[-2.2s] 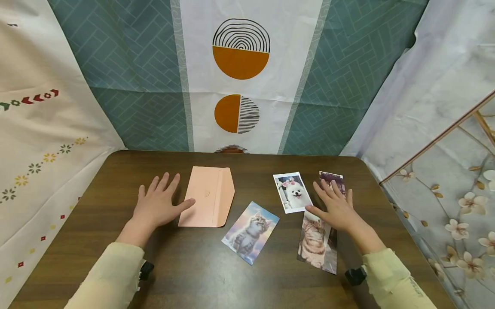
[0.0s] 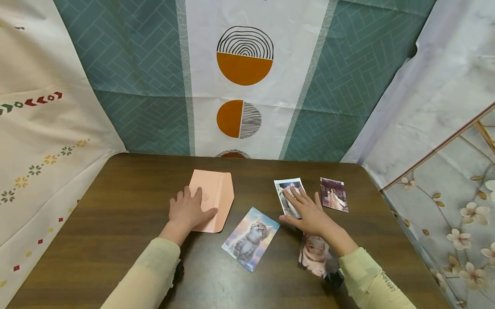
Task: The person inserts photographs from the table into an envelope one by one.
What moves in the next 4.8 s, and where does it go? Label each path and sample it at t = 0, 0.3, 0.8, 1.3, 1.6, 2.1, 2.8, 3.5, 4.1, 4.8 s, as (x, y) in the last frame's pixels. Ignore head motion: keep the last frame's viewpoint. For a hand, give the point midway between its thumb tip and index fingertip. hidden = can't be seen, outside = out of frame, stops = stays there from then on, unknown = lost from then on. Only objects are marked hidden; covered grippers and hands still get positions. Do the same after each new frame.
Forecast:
pink envelope: (209, 200) (208, 200) (208, 200) (207, 200) (205, 199) (204, 198) (203, 199) (202, 198) (200, 193) (202, 190)
left hand: (205, 199) (205, 200) (205, 201) (203, 203) (200, 200) (198, 200) (195, 198) (195, 198) (195, 199) (195, 191)

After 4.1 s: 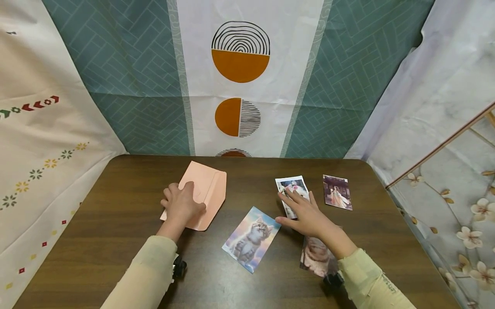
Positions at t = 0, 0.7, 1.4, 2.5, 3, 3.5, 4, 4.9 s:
pink envelope: (199, 194) (200, 190) (200, 188) (212, 182) stops
grey kitten photo with pastel background: (252, 239) (252, 239) (252, 239) (253, 243) (255, 245) (255, 245) (258, 251) (251, 206)
left hand: (194, 200) (194, 192) (197, 188) (210, 183) stops
right hand: (276, 207) (273, 213) (270, 214) (259, 221) (265, 218) (264, 223) (261, 223) (262, 180)

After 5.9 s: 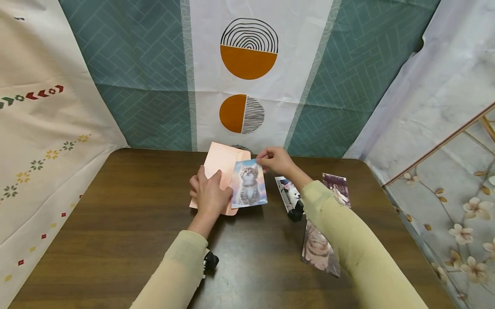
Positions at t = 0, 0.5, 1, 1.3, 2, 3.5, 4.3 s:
grey kitten photo with pastel background: (248, 183) (243, 180) (241, 180) (241, 179) (239, 179) (240, 175) (241, 174)
right hand: (255, 161) (249, 159) (245, 158) (246, 158) (246, 161) (240, 158) (255, 149)

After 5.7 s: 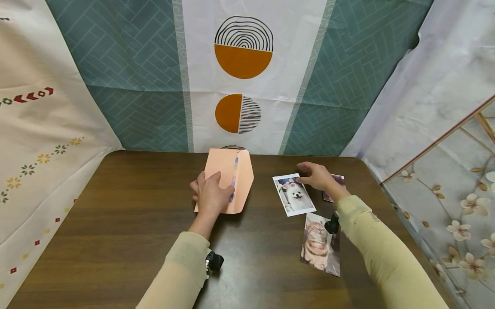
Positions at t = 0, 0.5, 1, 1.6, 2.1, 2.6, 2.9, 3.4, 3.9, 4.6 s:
white dog photo: (294, 194) (295, 193) (293, 189) (293, 186) (287, 180) (271, 184) (262, 188) (258, 187) (253, 182) (242, 181)
right hand: (296, 173) (294, 175) (293, 175) (294, 168) (292, 157) (275, 152) (265, 156) (264, 156) (259, 152) (253, 154)

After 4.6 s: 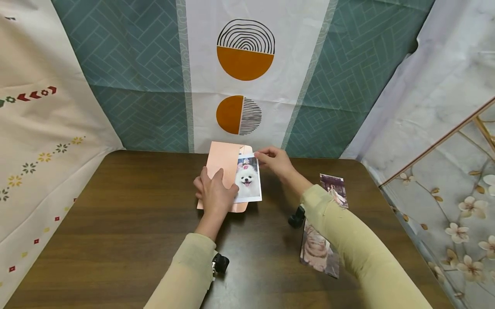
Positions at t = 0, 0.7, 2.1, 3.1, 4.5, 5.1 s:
left hand: (226, 177) (228, 176) (234, 174) (235, 172) (231, 176) (230, 177)
right hand: (253, 155) (252, 156) (245, 160) (246, 161) (289, 173) (313, 190)

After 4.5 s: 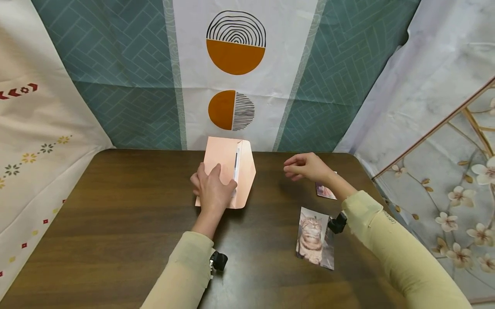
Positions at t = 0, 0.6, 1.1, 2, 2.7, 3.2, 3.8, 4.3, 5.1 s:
orange cat photo: (316, 238) (316, 238) (316, 238) (316, 238) (315, 238) (314, 238) (315, 237) (303, 221) (293, 191)
right hand: (283, 169) (307, 185) (319, 201) (323, 217) (321, 219) (321, 220) (320, 219) (317, 207) (311, 180)

